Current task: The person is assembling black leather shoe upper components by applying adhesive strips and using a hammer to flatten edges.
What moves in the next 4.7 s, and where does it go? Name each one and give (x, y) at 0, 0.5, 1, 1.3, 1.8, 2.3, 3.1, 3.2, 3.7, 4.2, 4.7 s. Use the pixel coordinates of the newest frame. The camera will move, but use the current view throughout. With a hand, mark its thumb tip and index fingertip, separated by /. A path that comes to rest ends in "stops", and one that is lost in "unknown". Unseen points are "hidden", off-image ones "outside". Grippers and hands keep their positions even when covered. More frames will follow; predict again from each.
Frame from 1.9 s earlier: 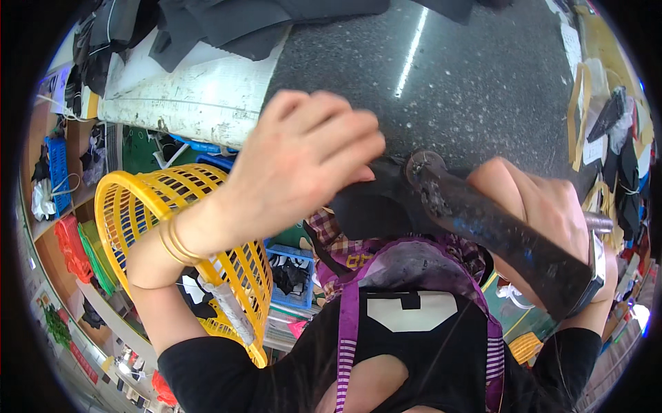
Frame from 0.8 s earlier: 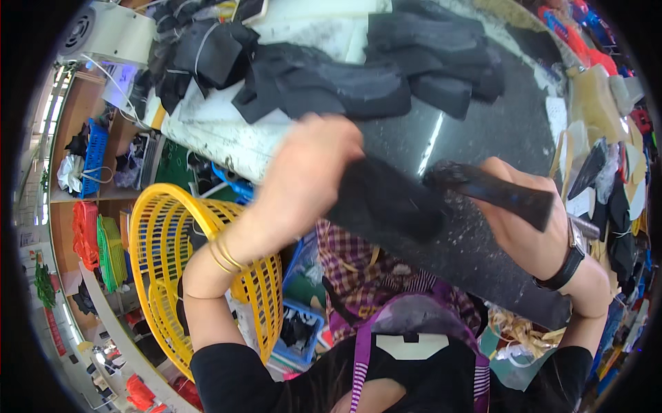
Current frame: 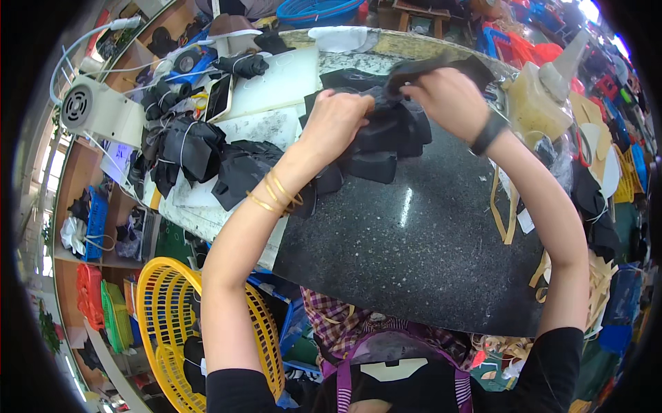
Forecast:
dark metal hammer: (440, 68) (445, 96) (447, 132) (439, 218) (481, 275) (479, 266) (449, 302) (448, 279) (450, 258) (443, 297) (436, 289)
black leather shoe piece: (378, 119) (413, 271) (381, 294) (394, 296) (407, 298) (413, 301) (399, 313) (384, 308) (395, 300) (382, 308) (397, 314)
left hand: (363, 122)/(364, 113) (413, 258)/(428, 237) (366, 279)/(373, 252) (396, 284)/(401, 272) (396, 279)/(415, 263) (384, 292)/(399, 274) (363, 293)/(377, 279) (351, 291)/(365, 278) (357, 289)/(369, 271) (356, 293)/(369, 276) (348, 304)/(363, 288)
right hand: (410, 93)/(419, 90) (419, 126)/(432, 116) (441, 134)/(444, 123) (435, 217)/(440, 202) (469, 282)/(469, 273) (465, 274)/(464, 259) (431, 295)/(435, 284) (429, 288)/(431, 275) (438, 265)/(436, 257) (430, 296)/(428, 281) (420, 288)/(418, 275)

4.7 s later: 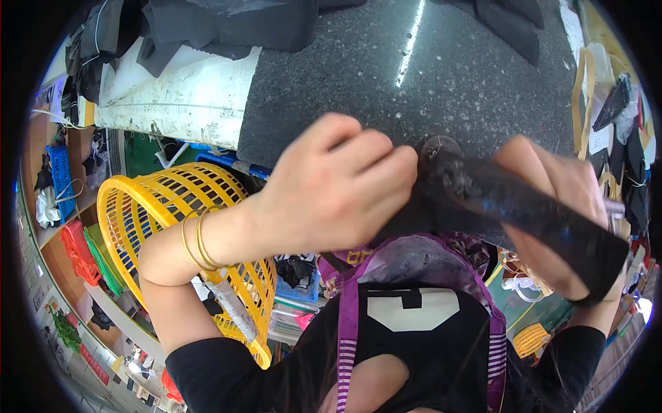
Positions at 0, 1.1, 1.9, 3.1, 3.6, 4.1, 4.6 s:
dark metal hammer: (528, 210) hidden hidden (564, 180) (575, 189) (532, 216) (531, 168)
black leather shoe piece: (429, 212) outside stops
black leather shoe piece: hidden outside (570, 172) (472, 189) (477, 186) (444, 207) (425, 203)
left hand: (365, 198)/(392, 173) outside (555, 153)/(566, 109) (436, 173)/(469, 145) (423, 184)/(453, 160) (400, 196)/(428, 165) (370, 182)/(395, 164)

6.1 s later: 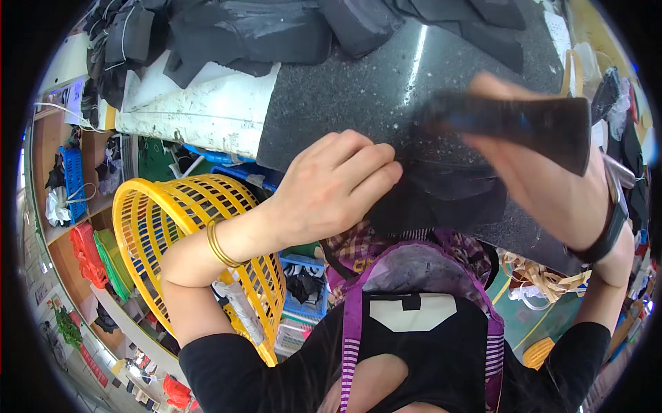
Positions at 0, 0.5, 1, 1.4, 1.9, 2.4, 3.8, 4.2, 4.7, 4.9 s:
dark metal hammer: (507, 118) (507, 170) (495, 165) (469, 162) (529, 122) (537, 121) (561, 169) (560, 173) (558, 157) (546, 165)
black leather shoe piece: (434, 196) (425, 200) (419, 193) (412, 193) (222, 3) outside outside outside hidden hidden
black leather shoe piece: hidden hidden hidden hidden hidden hidden (428, 189) (454, 192) (463, 189) (431, 197)
left hand: (375, 187)/(390, 170) (382, 180)/(389, 166) (394, 162)/(403, 143) (390, 171)/(388, 150) outside outside (452, 158)/(458, 139) (435, 173)/(464, 147) (419, 195)/(436, 171) (401, 185)/(419, 166)
right hand: (482, 136)/(493, 130) (490, 191)/(491, 182) (480, 180)/(482, 166) (468, 173)/(463, 161) (515, 139)/(528, 122) (525, 141)/(532, 124) (544, 170)/(550, 156) (535, 176)/(540, 161) (536, 156)/(537, 137) (514, 181)/(527, 162)

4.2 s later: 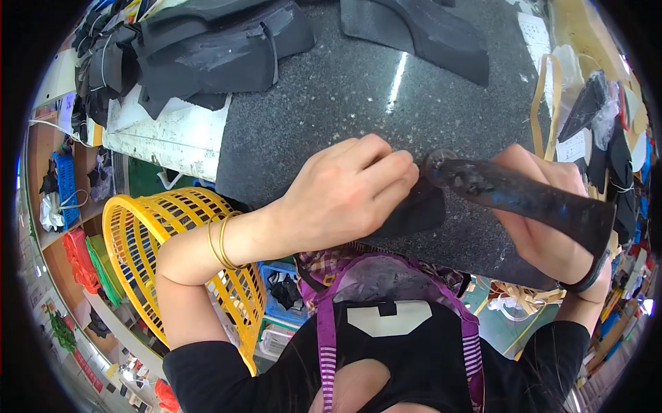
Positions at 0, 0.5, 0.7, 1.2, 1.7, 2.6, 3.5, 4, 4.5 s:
dark metal hammer: (522, 194) (516, 179) (498, 189) (466, 209) (436, 245) (459, 232) (458, 183) (471, 162) (502, 166)
black leather shoe piece: (412, 212) (422, 209) (388, 218) (364, 227) (368, 223) (387, 236) (399, 236) (386, 225) (213, 34)
black leather shoe piece: (419, 33) (419, 33) (419, 33) (419, 33) (419, 33) (419, 33) (419, 33) (419, 33) (441, 38)
left hand: (386, 196)/(415, 169) (371, 216)/(386, 194) (351, 208)/(367, 190) (315, 203)/(334, 186) (324, 215)/(332, 195) (336, 213)/(352, 194) (329, 216)/(346, 195) (338, 197)/(346, 180) (434, 16)/(446, 6)
right hand: (493, 198)/(498, 182) (491, 178)/(492, 157) (461, 207)/(475, 186) (429, 216)/(429, 193) (416, 239)/(419, 216) (424, 237)/(432, 206) (438, 198)/(440, 186) (450, 182)/(450, 166) (482, 178)/(496, 168)

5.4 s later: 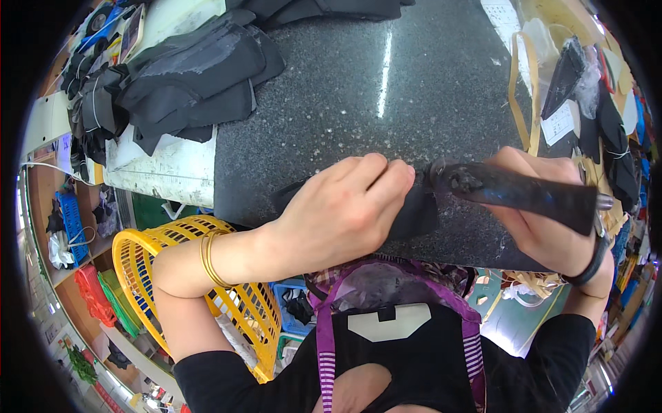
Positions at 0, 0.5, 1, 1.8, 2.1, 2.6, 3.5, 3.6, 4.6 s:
dark metal hammer: (514, 191) (496, 206) (476, 192) (434, 190) (437, 208) (402, 206) (480, 43) (465, 3) outside
black leather shoe piece: (403, 212) (408, 221) (366, 226) (363, 228) (387, 227) (364, 227) (178, 68) stops
black leather shoe piece: hidden hidden hidden hidden hidden hidden outside outside (362, 43)
left hand: (375, 212)/(403, 176) (363, 213)/(376, 192) (319, 207)/(339, 189) (310, 223)/(324, 198) (322, 236)/(325, 218) (309, 222)/(316, 203) outside outside (350, 20)/(348, 9)
right hand: (488, 201)/(491, 186) (476, 202)/(478, 181) (438, 207)/(452, 191) (409, 204)/(410, 184) (395, 208)/(399, 189) (399, 217)/(402, 205) (476, 63)/(476, 49) (463, 18)/(469, 12) (439, 9)/(450, 4)

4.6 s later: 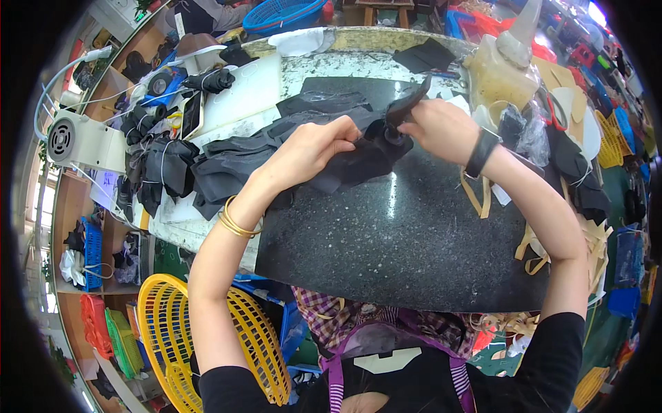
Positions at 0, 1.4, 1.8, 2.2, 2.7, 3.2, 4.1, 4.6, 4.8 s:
dark metal hammer: (405, 107) (353, 125) (390, 159) (410, 97) (462, 250) (460, 245) (427, 257) (420, 261) (419, 253)
black leather shoe piece: (357, 160) (364, 327) (381, 237) (362, 312) (390, 282) (395, 279) (362, 289) stops
left hand: (349, 144)/(347, 137) (373, 300)/(376, 282) (340, 237)/(345, 224) (383, 292)/(386, 282) (380, 266)/(390, 249) (360, 284)/(379, 264) (340, 278)/(350, 263) (345, 269)/(351, 257) (340, 270)/(341, 251)
right hand: (403, 127)/(412, 120) (361, 143)/(369, 139) (383, 208)/(382, 186) (394, 114)/(388, 100) (448, 257)/(449, 247) (444, 243)/(441, 228) (418, 268)/(412, 256) (406, 270)/(399, 254) (406, 266)/(399, 250)

